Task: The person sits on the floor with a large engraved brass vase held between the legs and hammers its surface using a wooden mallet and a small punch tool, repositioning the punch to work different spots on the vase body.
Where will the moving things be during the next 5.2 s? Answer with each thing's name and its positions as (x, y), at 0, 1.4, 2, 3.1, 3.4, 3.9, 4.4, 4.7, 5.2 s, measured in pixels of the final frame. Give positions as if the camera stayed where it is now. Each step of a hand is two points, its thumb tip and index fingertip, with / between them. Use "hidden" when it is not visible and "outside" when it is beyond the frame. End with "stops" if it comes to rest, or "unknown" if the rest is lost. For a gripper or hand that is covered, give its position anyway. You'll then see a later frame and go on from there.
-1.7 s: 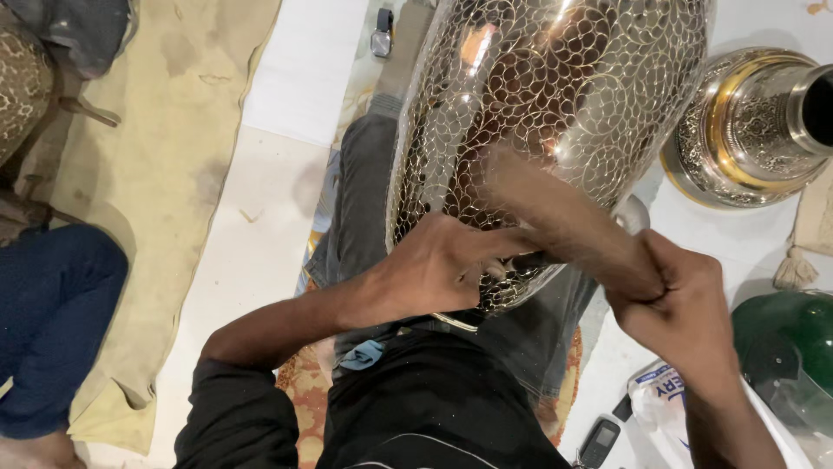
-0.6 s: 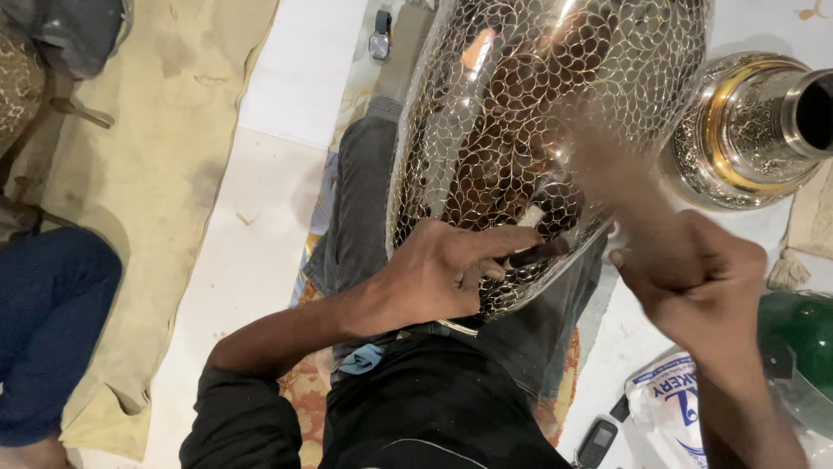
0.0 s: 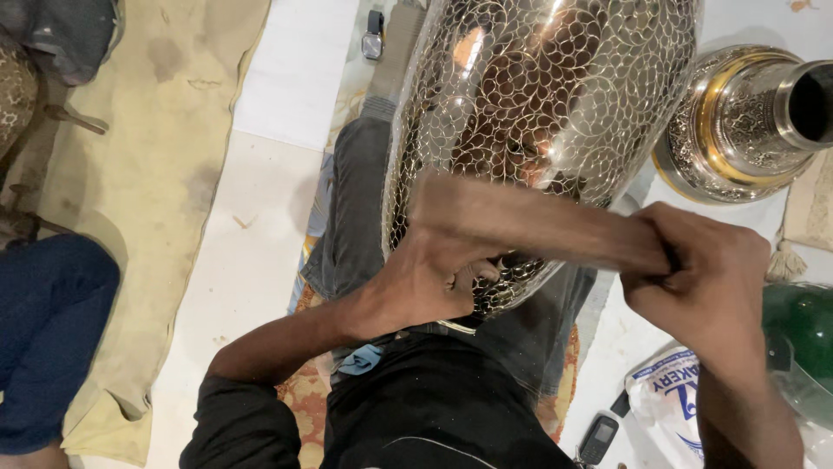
wooden mallet stick: (544, 225) (701, 107) (624, 115) (536, 197) (532, 206) (625, 147) (555, 224) (658, 201) (557, 224)
small metal punch: hidden (508, 224) (514, 230) (524, 241) (517, 250) (537, 268) (509, 248) (300, 148) (237, 175)
left hand: (467, 290)/(511, 238) (461, 251)/(508, 203) (457, 255)/(503, 217) (470, 267)/(513, 225) (482, 266)/(522, 232) (479, 296)/(531, 249) (476, 261)/(506, 233) (320, 146)/(295, 120) (256, 183)/(241, 151)
right hand: (638, 272)/(643, 251) (608, 235)/(605, 216) (602, 212)/(609, 195) (606, 253)/(616, 234) (620, 265)/(628, 237) (609, 247)/(624, 231) (630, 279)/(629, 250) (574, 217)/(593, 214) (498, 262)/(525, 234)

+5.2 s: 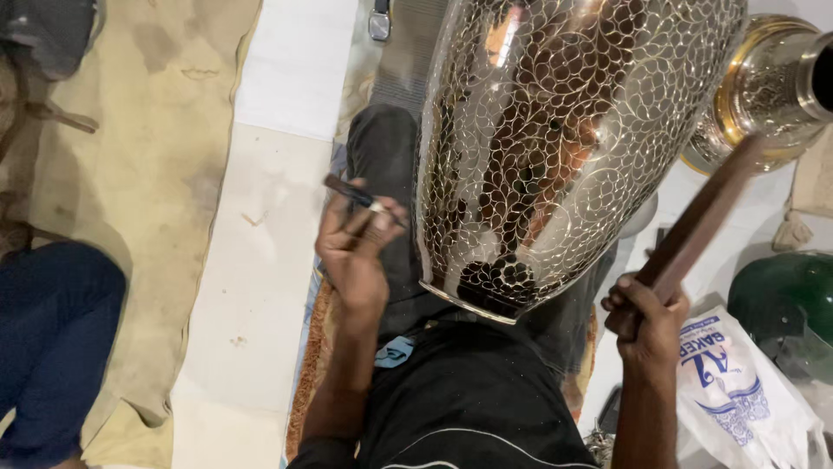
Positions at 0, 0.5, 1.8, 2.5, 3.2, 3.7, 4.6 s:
wooden mallet stick: (690, 234) (486, 158) (324, 0) (328, 10) outside outside (358, 12)
small metal punch: (363, 199) (406, 197) (385, 115) (375, 104) (370, 82) (369, 74) (364, 67)
left hand: (384, 207)/(365, 174) (413, 206)/(414, 200) (396, 125)/(394, 100) (373, 100)/(383, 81) (367, 94)/(375, 73) (371, 84)/(373, 63) (363, 73)/(366, 50)
right hand: (623, 274)/(644, 244) (575, 266)/(575, 212) (512, 88)/(505, 39) (474, 63)/(467, 17) (486, 58)/(483, 21) (457, 32)/outside (500, 45)/(489, 3)

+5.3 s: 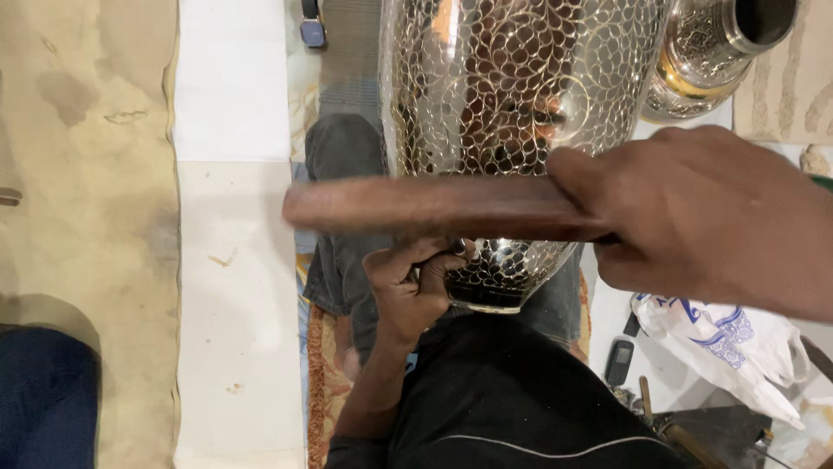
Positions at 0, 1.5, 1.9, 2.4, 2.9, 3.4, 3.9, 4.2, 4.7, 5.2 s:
wooden mallet stick: (456, 208) (423, 162) (428, 188) (412, 169) (424, 196) (441, 207) (421, 210) (400, 194) (454, 213) (469, 207)
small metal punch: (456, 246) (449, 235) (445, 241) (441, 237) (436, 242) (435, 245) (430, 247) stops
left hand: (450, 244)/(458, 217) (443, 245)/(452, 222) (438, 241)/(446, 229) (434, 241)/(442, 224) (429, 237)/(436, 222) (427, 239)/(438, 227) (425, 242)/(434, 228) (417, 240)/(432, 231) (419, 242)/(428, 233) (416, 247)/(425, 233)
right hand: (615, 233)/(604, 199) (568, 235)/(569, 191) (612, 239)/(600, 198) (605, 230)/(590, 199) (603, 235)/(587, 192) (616, 239)/(600, 202) (599, 241)/(590, 211) (600, 254)/(586, 203) (616, 255)/(608, 225) (637, 260)/(616, 216)

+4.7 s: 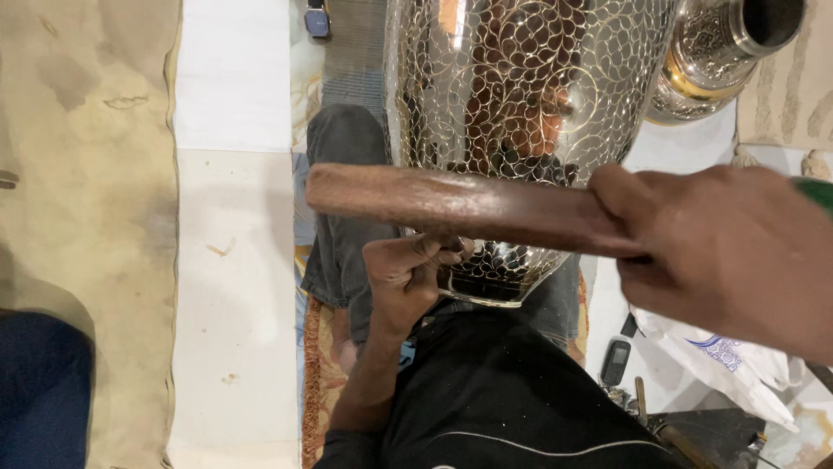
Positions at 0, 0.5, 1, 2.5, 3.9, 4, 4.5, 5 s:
wooden mallet stick: (479, 211) (496, 206) (522, 166) (496, 162) (466, 144) (461, 196) (449, 185) (453, 150)
small metal punch: (452, 242) (450, 244) (440, 228) (448, 242) (440, 229) (437, 237) (437, 234) (436, 222)
left hand: (443, 239)/(454, 230) (441, 244)/(452, 229) (447, 244)/(453, 220) (416, 250)/(446, 227) (420, 233)/(438, 215) (419, 230)/(438, 216) (425, 231)/(435, 213) (411, 226)/(431, 213)
right hand: (640, 254)/(632, 225) (662, 259)/(642, 216) (549, 303)/(555, 273) (607, 296)/(610, 261) (588, 267)/(585, 232) (594, 263)/(600, 230) (594, 265)/(598, 220) (590, 261)/(592, 217)

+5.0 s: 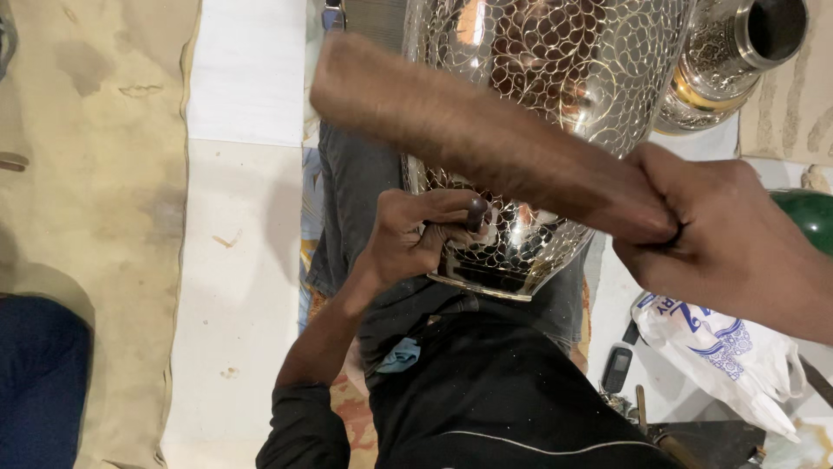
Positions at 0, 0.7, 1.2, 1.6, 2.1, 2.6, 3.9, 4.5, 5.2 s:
wooden mallet stick: (497, 143) (490, 161) (480, 157) (468, 163) (471, 178) (471, 171) (499, 138) (492, 79) (499, 146)
small metal punch: (475, 215) (472, 214) (471, 212) (466, 216) (465, 222) (464, 214) (457, 184) (461, 184) (466, 192)
left hand: (448, 219)/(472, 206) (460, 214)/(475, 205) (458, 212)/(475, 194) (451, 213)/(467, 197) (456, 212)/(466, 202) (453, 211)/(465, 191) (450, 193)/(459, 170) (432, 202)/(457, 170) (454, 197)/(465, 173)
right hand: (635, 252)/(638, 210) (612, 239)/(626, 195) (631, 235)/(634, 191) (626, 236)/(629, 199) (611, 234)/(613, 187) (611, 230)/(609, 190) (592, 240)/(585, 181) (618, 204)/(611, 144) (643, 206)/(628, 169)

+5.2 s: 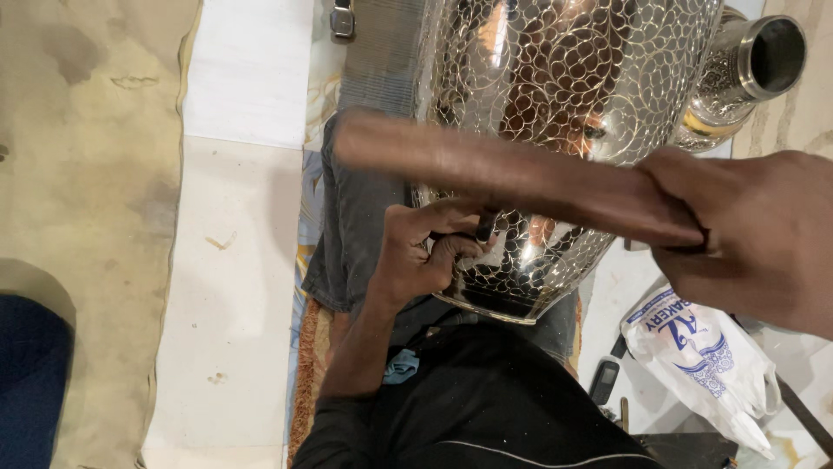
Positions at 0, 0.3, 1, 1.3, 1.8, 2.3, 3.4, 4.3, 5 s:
wooden mallet stick: (521, 179) (515, 159) (507, 185) (504, 184) (503, 183) (519, 97) (516, 94) (502, 90) (491, 171)
small metal punch: (485, 225) (489, 221) (488, 233) (489, 233) (487, 231) (500, 218) (500, 218) (495, 217) (490, 226)
left hand: (471, 228)/(487, 207) (470, 230)/(488, 211) (469, 234)/(490, 208) (481, 237)/(493, 215) (480, 233)/(492, 216) (483, 231)/(497, 228) (487, 232)/(500, 231) (471, 223)/(493, 201) (470, 230)/(489, 202)
right hand: (670, 254)/(655, 215) (668, 251)/(660, 211) (649, 263)/(646, 229) (646, 265)/(634, 215) (652, 271)/(639, 228) (634, 227)/(620, 176) (664, 216)/(662, 176) (645, 230)/(665, 200) (663, 231)/(655, 196)

